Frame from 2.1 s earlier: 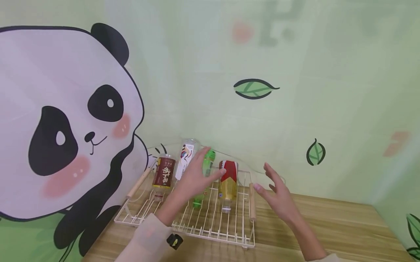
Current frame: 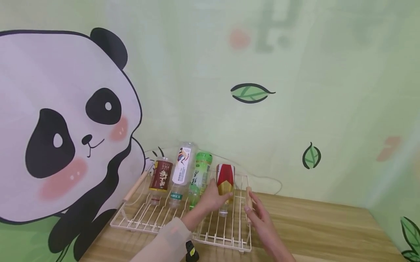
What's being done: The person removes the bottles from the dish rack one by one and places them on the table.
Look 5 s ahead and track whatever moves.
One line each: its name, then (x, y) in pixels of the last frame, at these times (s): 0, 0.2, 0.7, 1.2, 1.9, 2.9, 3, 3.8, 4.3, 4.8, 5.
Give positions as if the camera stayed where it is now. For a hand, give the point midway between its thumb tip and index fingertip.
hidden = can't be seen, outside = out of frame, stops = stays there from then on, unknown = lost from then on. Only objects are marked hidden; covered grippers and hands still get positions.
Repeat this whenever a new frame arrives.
red and gold label bottle: (225, 185) (225, 185) (225, 185) (226, 184) (228, 180) (256, 196) (253, 200) (247, 206) (248, 206) (250, 203) (256, 200)
left hand: (219, 180) (219, 181) (220, 184) (223, 186) (225, 183) (243, 189) (243, 193) (239, 198) (240, 198) (233, 189) (224, 179)
right hand: (242, 192) (242, 192) (241, 193) (243, 193) (245, 191) (258, 188) (253, 192) (243, 199) (244, 199) (249, 199) (256, 197)

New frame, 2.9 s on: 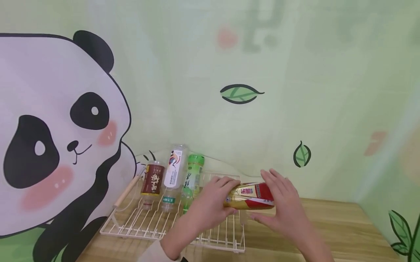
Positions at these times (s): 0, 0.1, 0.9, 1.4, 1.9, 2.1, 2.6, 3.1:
red and gold label bottle: (248, 196) (245, 200) (240, 207) (241, 206) (242, 203) (248, 200) (275, 191) (316, 184)
left hand: (235, 190) (236, 194) (232, 199) (232, 199) (225, 190) (215, 180) (201, 168) (191, 166)
right hand: (249, 188) (245, 192) (236, 200) (236, 200) (242, 199) (248, 197) (271, 188) (307, 181)

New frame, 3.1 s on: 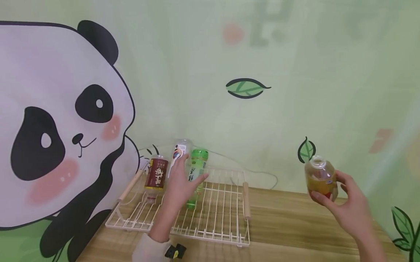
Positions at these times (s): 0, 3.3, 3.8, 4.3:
green tea bottle: (196, 175) (210, 177) (213, 174) (223, 172)
left hand: (196, 161) (203, 186) (206, 183) (212, 179)

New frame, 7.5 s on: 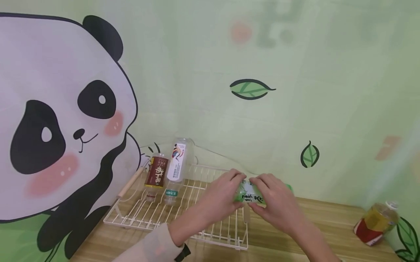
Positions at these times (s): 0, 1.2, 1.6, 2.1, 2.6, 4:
green tea bottle: (252, 192) (326, 182) (356, 182) (366, 187) (364, 198) (359, 217)
left hand: (240, 186) (187, 149) (181, 151) (176, 159) (175, 163) (177, 166)
right hand: (244, 188) (297, 177) (319, 177) (338, 180) (341, 190) (344, 207)

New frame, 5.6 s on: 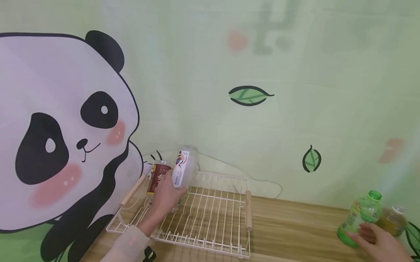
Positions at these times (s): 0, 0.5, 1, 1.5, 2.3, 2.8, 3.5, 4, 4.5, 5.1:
clear water bottle: (181, 175) (181, 176) (191, 174) (228, 182) (244, 205) (245, 210) (250, 210) (268, 192) (306, 187) (327, 192)
left hand: (179, 176) (181, 178) (189, 174) (216, 182) (235, 199) (237, 204) (240, 203) (225, 179) (193, 164) (167, 165)

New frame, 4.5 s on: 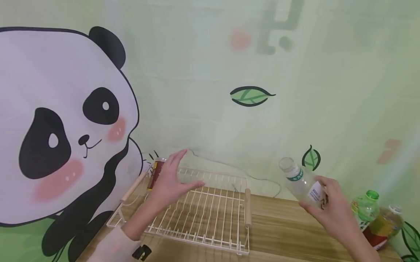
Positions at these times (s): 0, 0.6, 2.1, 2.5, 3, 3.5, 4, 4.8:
clear water bottle: (305, 186) (326, 192) (327, 208) stops
maroon label bottle: (156, 177) (156, 177) (160, 179) (161, 179) (160, 179) (161, 179) (160, 178) (173, 174)
left hand: (194, 162) (168, 162) (161, 175) (160, 176) (158, 176) (158, 177) (159, 179) (171, 174)
right hand: (297, 185) (315, 188) (315, 208) (315, 209) (316, 210) (317, 214) (321, 221) (318, 188)

